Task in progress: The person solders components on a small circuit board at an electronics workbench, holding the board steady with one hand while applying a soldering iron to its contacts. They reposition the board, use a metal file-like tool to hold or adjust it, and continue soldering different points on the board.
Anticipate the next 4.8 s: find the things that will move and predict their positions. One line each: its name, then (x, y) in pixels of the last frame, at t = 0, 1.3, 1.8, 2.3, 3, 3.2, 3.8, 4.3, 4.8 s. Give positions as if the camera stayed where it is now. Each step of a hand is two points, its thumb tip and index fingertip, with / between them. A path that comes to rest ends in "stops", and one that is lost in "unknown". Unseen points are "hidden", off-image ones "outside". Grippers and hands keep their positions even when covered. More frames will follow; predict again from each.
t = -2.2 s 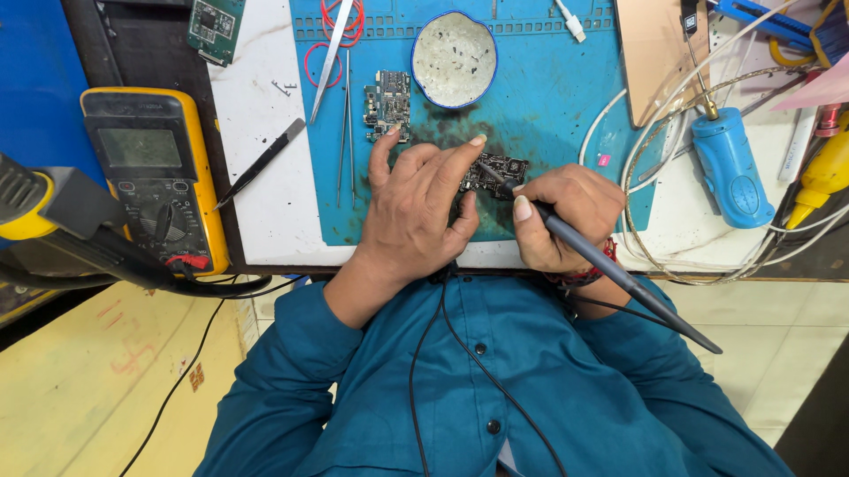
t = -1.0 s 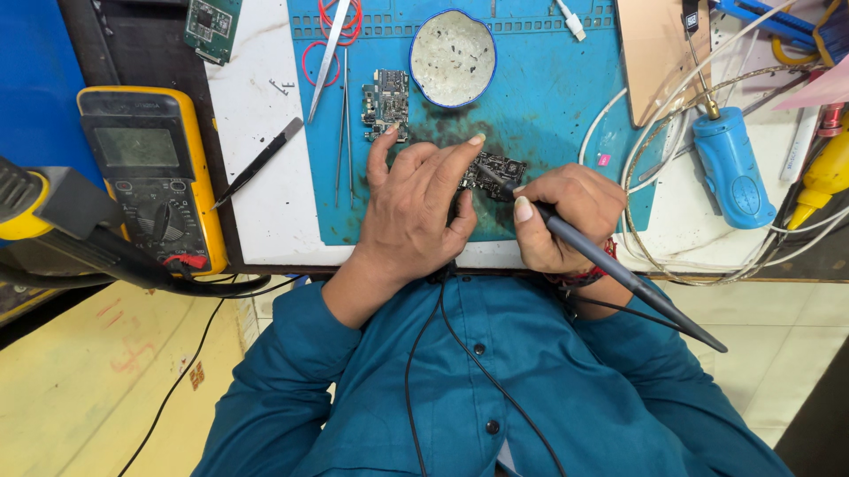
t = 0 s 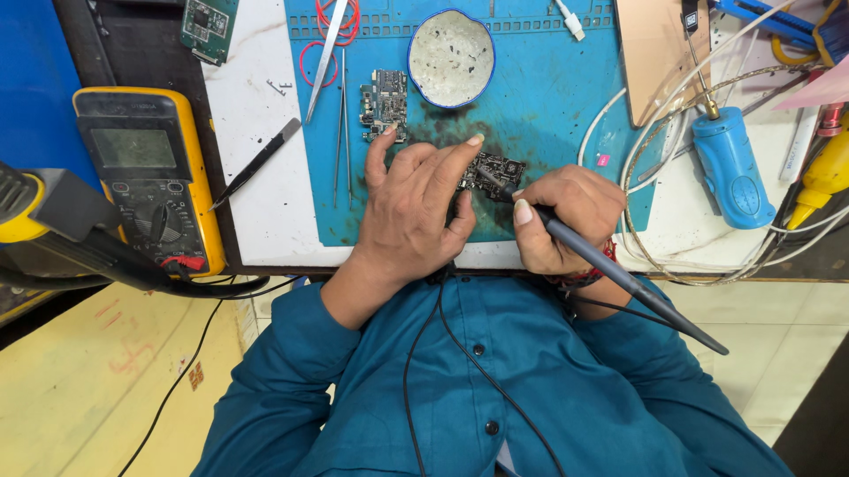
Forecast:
grey soldering iron: (586, 250) (599, 235) (595, 238) (593, 240) stops
left hand: (466, 196)/(475, 134) (492, 205)/(476, 129) stops

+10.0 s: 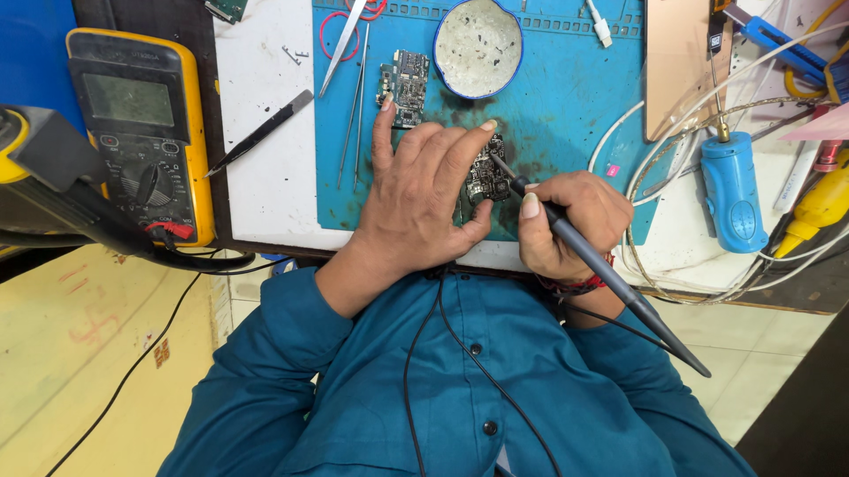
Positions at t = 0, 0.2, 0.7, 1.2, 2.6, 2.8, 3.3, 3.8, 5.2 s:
grey soldering iron: (586, 253) (587, 253) (616, 208) (625, 166) (509, 181) (545, 169) (598, 176) (592, 222) (590, 223)
small black circuit board: (487, 170) (487, 170) (488, 159) (482, 150) (469, 145) (467, 146) (471, 154) stops
silver metal tweezers: (356, 101) (356, 101) (356, 101) (356, 101) (307, 111) (353, 34) (441, 44) (439, 43) (438, 56)
left hand: (491, 205)/(488, 121) (490, 205)/(487, 122) (491, 194)/(488, 111) (460, 158)/(452, 102) (348, 128)/(348, 97) (384, 47)/(382, 19) (458, 87)/(464, 55) (460, 94)/(460, 72) (462, 103)/(456, 80)
right hand: (531, 192)/(540, 194) (531, 191)/(541, 194) (576, 159)/(588, 145) (593, 123)/(599, 91) (470, 187)/(479, 128) (497, 150)/(520, 80) (547, 137)/(559, 122) (521, 174)/(536, 172) (523, 178)/(536, 171)

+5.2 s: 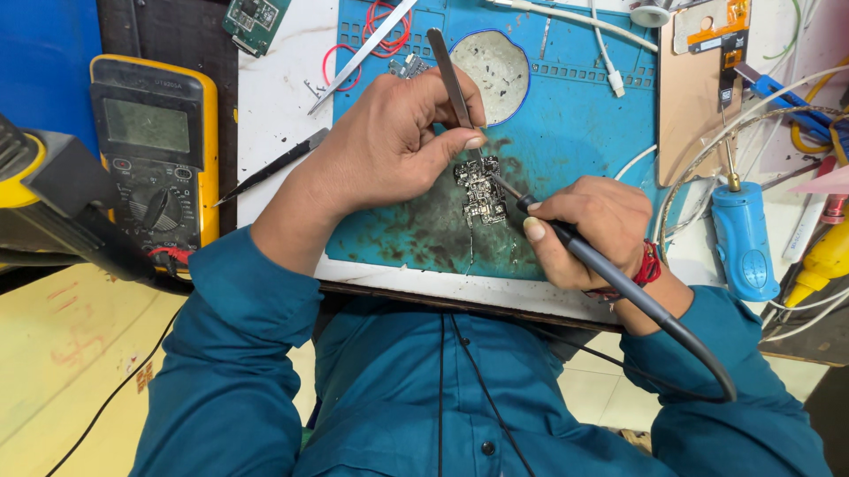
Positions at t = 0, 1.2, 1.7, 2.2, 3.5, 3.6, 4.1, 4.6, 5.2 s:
right hand: (533, 216)/(546, 210) (530, 217)/(558, 206) (525, 220)/(550, 215) (522, 220)/(542, 213) stops

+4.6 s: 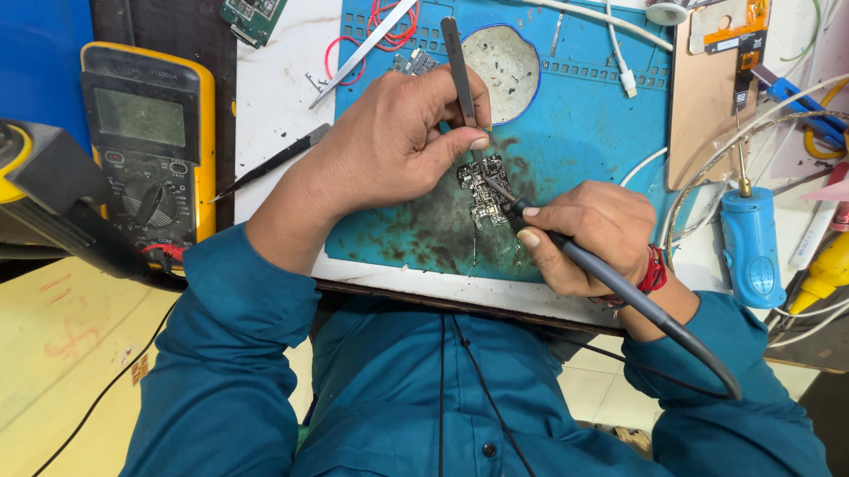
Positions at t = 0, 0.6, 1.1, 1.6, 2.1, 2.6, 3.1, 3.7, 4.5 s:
grey soldering iron: (596, 266) (595, 266) (597, 267) (597, 268) (596, 266) (595, 267) (654, 243) (617, 267) (608, 267)
right hand: (522, 226)/(537, 216) (523, 225)/(537, 216) (523, 226)/(535, 217) (524, 226)/(536, 216) (525, 225)/(537, 216) (525, 224)/(538, 216) (596, 225)/(616, 192) (544, 220)/(553, 215) (538, 218)/(546, 216)

